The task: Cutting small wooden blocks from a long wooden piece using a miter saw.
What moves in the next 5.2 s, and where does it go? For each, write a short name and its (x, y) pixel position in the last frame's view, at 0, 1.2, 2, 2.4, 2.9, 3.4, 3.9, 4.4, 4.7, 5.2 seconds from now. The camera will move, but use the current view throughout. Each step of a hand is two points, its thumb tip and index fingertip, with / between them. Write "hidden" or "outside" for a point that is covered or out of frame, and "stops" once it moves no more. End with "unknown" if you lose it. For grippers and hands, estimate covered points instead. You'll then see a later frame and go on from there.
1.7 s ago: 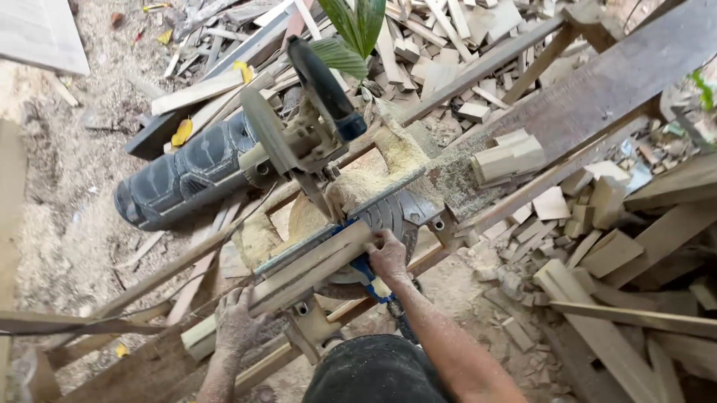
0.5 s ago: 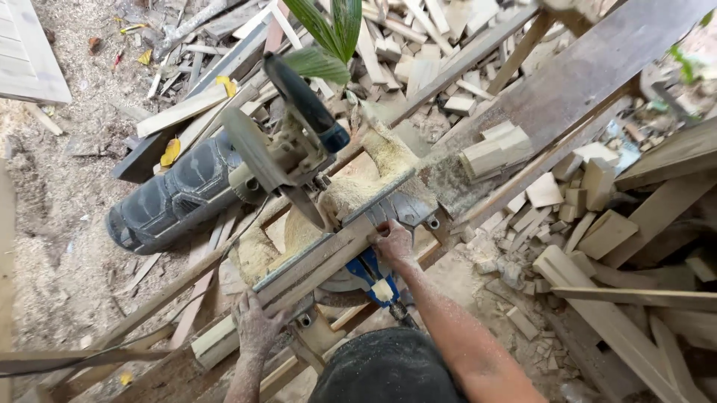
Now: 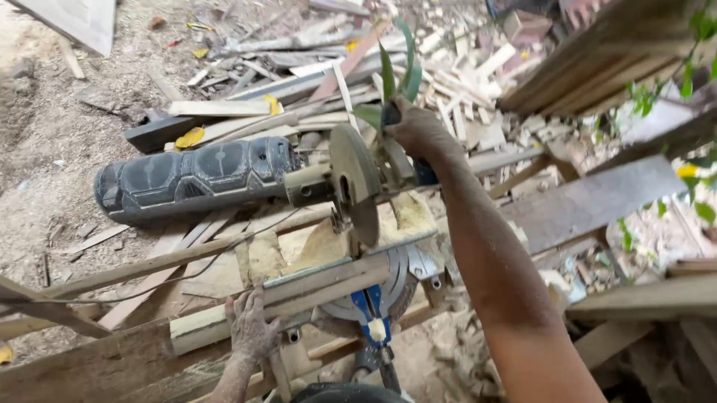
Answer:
long wooden piece: (280, 300) (269, 302) (273, 294) (236, 328) (224, 327) (245, 313) (317, 288) (308, 293) (316, 284) (305, 288)
miter saw head with blue handle: (367, 177) (370, 236) (373, 234) (380, 193) (374, 161) stops
small wooden block: hidden hidden hidden (387, 281) (378, 266) (462, 244) (469, 243) stops
left hand: (286, 316)/(258, 275) (283, 315)/(259, 276) (287, 310)/(261, 269) (257, 333)/(231, 293) (227, 349)/(211, 312) (248, 335)/(232, 299) (291, 322)/(259, 294) (265, 328)/(249, 290) (275, 320)/(261, 285) (291, 316)/(257, 279)
right hand: (383, 127)/(392, 99) (433, 302)/(451, 292) (433, 301)/(450, 290) (425, 169)/(436, 131) (366, 286)/(403, 263) (443, 254)/(476, 250) (386, 281)/(399, 270) (383, 277)/(390, 271) (393, 272)/(397, 266) (444, 221)/(436, 229)

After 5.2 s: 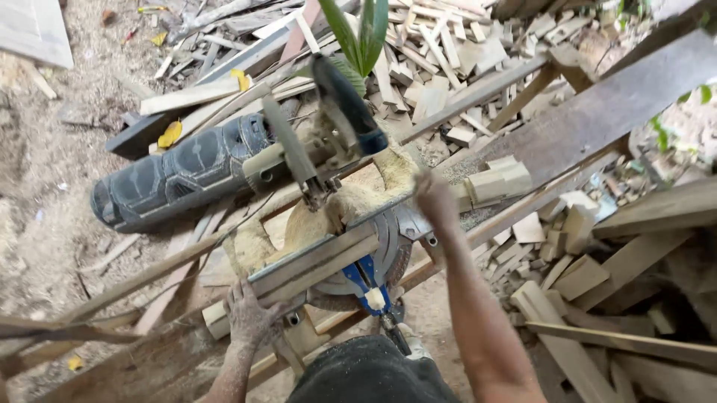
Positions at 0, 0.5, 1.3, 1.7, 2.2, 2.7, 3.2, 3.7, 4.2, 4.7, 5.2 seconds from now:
long wooden piece: (294, 276) (299, 281) (287, 284) (286, 284) (286, 283) (237, 319) (241, 331) (246, 319) (306, 268) (314, 258) (314, 259)
miter saw head with blue handle: (314, 143) (314, 151) (363, 209) (360, 209) (362, 212) (336, 175) (318, 129) stops
small wooden block: hidden hidden hidden hidden hidden hidden (364, 234) (453, 191) (462, 187) stops
left hand: (284, 306)/(242, 278) (297, 298)/(249, 274) (294, 300)/(251, 272) (294, 299)/(250, 270) (293, 300)/(250, 270) (251, 336)/(208, 309) (238, 356)/(217, 327) (248, 347)/(220, 322) (296, 306)/(271, 278) (283, 306)/(258, 278) (279, 303)/(257, 277)
right hand: (418, 179)/(414, 188) (333, 105)/(318, 53) (430, 258)/(444, 240) (431, 262)/(446, 245) (427, 273)/(448, 257) (390, 168)/(400, 123) (359, 240)/(386, 211) (438, 205)/(471, 188) (374, 245)/(389, 233) (379, 237)/(385, 228) (378, 236)/(384, 229)

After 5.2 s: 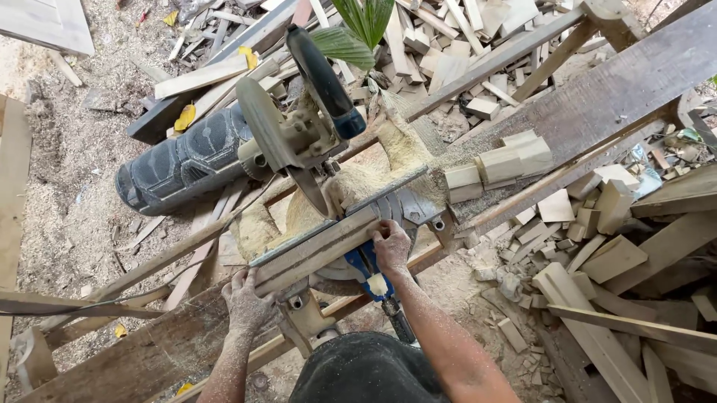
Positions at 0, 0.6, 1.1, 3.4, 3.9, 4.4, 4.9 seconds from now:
long wooden piece: (308, 252) (312, 249) (318, 246) (298, 252) (285, 266) (269, 285) (288, 272)
miter saw head with blue handle: (291, 125) (291, 125) (291, 125) (363, 181) (307, 144) (309, 118) (309, 118)
small wooden block: hidden hidden hidden hidden (318, 240) (364, 212) (462, 174)
left hand: (275, 294)/(254, 268) (282, 292)/(256, 269) (285, 287)/(254, 262) (292, 275)/(248, 253) (280, 287)/(238, 265) (251, 319)/(229, 288) (269, 305)/(251, 275)
right hand: (371, 230)/(378, 222) (374, 228)/(379, 220) (382, 217)/(387, 212) (402, 285)/(409, 258) (345, 125)/(344, 60) (347, 234)/(382, 199) (450, 188)/(482, 164)

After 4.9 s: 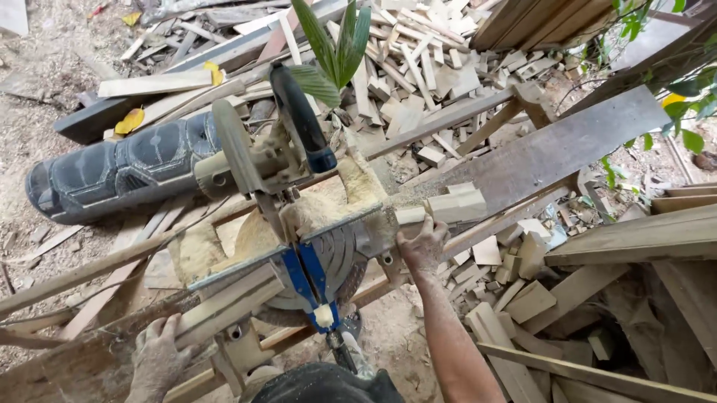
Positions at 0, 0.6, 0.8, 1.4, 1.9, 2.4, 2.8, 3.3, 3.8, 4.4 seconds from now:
long wooden piece: (224, 307) (280, 278) (277, 277) (279, 276) (279, 268) (271, 273) (269, 276) (271, 271) (270, 275) (212, 308)
miter saw head with blue handle: (263, 151) (263, 151) (263, 151) (263, 151) (284, 144) (315, 219) (319, 229) (314, 226) (300, 220) (271, 144)
left hand: (196, 345)/(179, 309) (252, 315)/(218, 289) (252, 312)/(219, 290) (251, 308)/(221, 288) (269, 293)/(256, 273) (267, 293)/(253, 274) (265, 294)/(253, 271) (266, 292)/(253, 270) (270, 297)/(257, 276) (198, 341)/(174, 309)
right hand: (400, 231)/(430, 212) (328, 266)/(340, 250) (331, 260)/(337, 251) (331, 259)/(338, 254) (279, 102)/(282, 57) (369, 266)/(386, 252) (376, 285)/(395, 280) (375, 287)/(390, 285) (365, 252)/(375, 227) (343, 224)/(348, 208)

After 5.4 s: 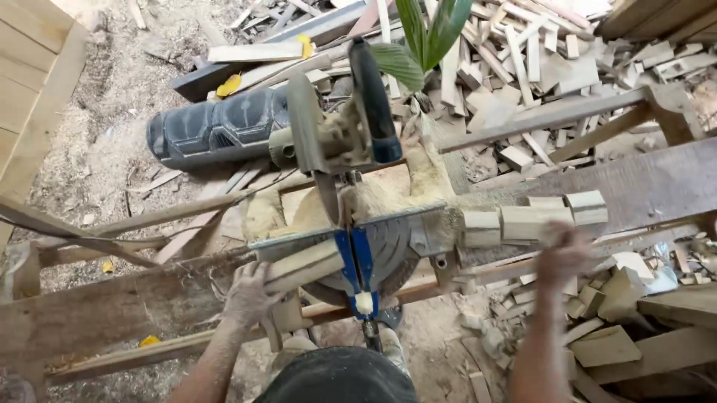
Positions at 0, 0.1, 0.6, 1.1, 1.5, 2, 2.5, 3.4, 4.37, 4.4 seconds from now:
long wooden piece: (300, 268) (311, 258) (331, 252) (338, 244) (339, 243) (336, 245) (337, 242) (325, 246) stops
miter saw head with blue handle: (333, 129) (333, 129) (333, 129) (333, 129) (333, 129) (333, 129) (333, 126) (366, 209) (369, 223) (367, 220)
left hand: (284, 290)/(264, 256) (289, 286)/(271, 255) (306, 275)/(286, 253) (314, 266)/(293, 250) (315, 267)/(296, 252) (318, 271)/(290, 248) (328, 261)/(325, 247) stops
right hand: (551, 224)/(551, 226) (436, 244)/(439, 242) (368, 255)/(378, 251) (376, 246)/(383, 240) (376, 246)/(382, 241) (376, 243)/(385, 240) (339, 85)/(354, 36) (416, 282)/(432, 276) (409, 298)/(425, 297) (408, 299)/(425, 298)

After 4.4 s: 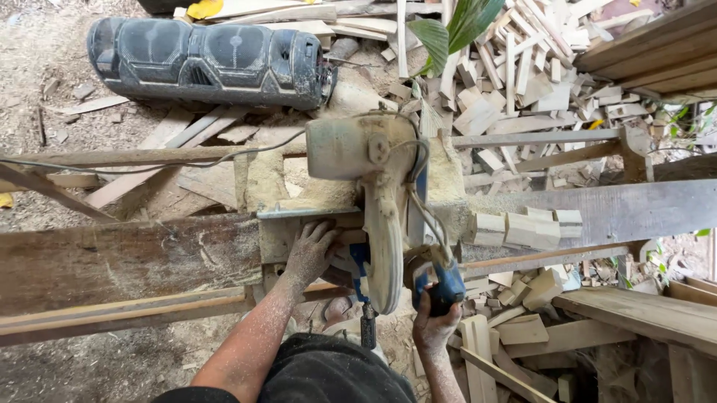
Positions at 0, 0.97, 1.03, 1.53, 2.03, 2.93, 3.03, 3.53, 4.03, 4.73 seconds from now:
long wooden piece: (338, 229) (307, 235) (307, 237) (311, 237) (344, 240) (365, 225) (365, 226) (365, 229) (368, 226) (354, 224)
miter saw head with blue handle: (388, 210) (408, 111) (408, 111) (408, 111) (408, 111) (408, 111) (408, 111) (408, 111) (411, 116) (396, 192)
small wooden block: hidden (375, 219) (375, 221) (592, 232) (566, 221) stops
left hand: (335, 245)/(336, 228) (297, 260)/(290, 223) (298, 259)/(293, 220) (300, 258)/(294, 218) (333, 263)/(324, 225) (349, 243)/(334, 226) (348, 243)/(333, 227) (349, 244)/(327, 222) (347, 245)/(342, 223) (341, 239)/(342, 222)
right hand: (427, 295)/(455, 299) (365, 231)/(403, 219) (363, 231)/(400, 219) (601, 242)/(604, 238) (533, 233)/(525, 235) (391, 232)/(396, 226) (391, 232)/(395, 226) (392, 233)/(397, 227) (494, 67)/(519, 25) (451, 268)/(479, 252)

